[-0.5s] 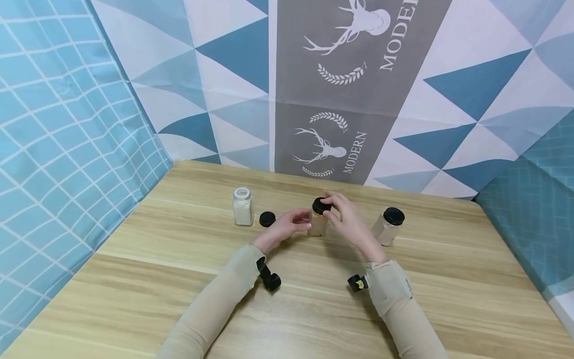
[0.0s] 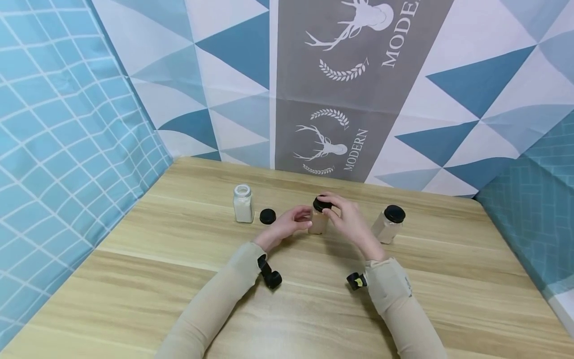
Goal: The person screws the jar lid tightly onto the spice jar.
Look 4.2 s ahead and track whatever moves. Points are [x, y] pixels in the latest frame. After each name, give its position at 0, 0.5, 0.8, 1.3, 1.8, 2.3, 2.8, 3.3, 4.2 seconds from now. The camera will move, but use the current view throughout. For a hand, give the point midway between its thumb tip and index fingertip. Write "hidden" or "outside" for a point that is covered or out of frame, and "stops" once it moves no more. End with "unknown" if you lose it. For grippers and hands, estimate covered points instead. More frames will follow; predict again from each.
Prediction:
left hand: [309, 217] [311, 217] [310, 218] [295, 223] [280, 226] [265, 229] [242, 228] [226, 216] [230, 206]
right hand: [316, 204] [318, 204] [318, 205] [312, 197] [290, 204] [273, 212] [264, 216] [261, 214] [262, 223]

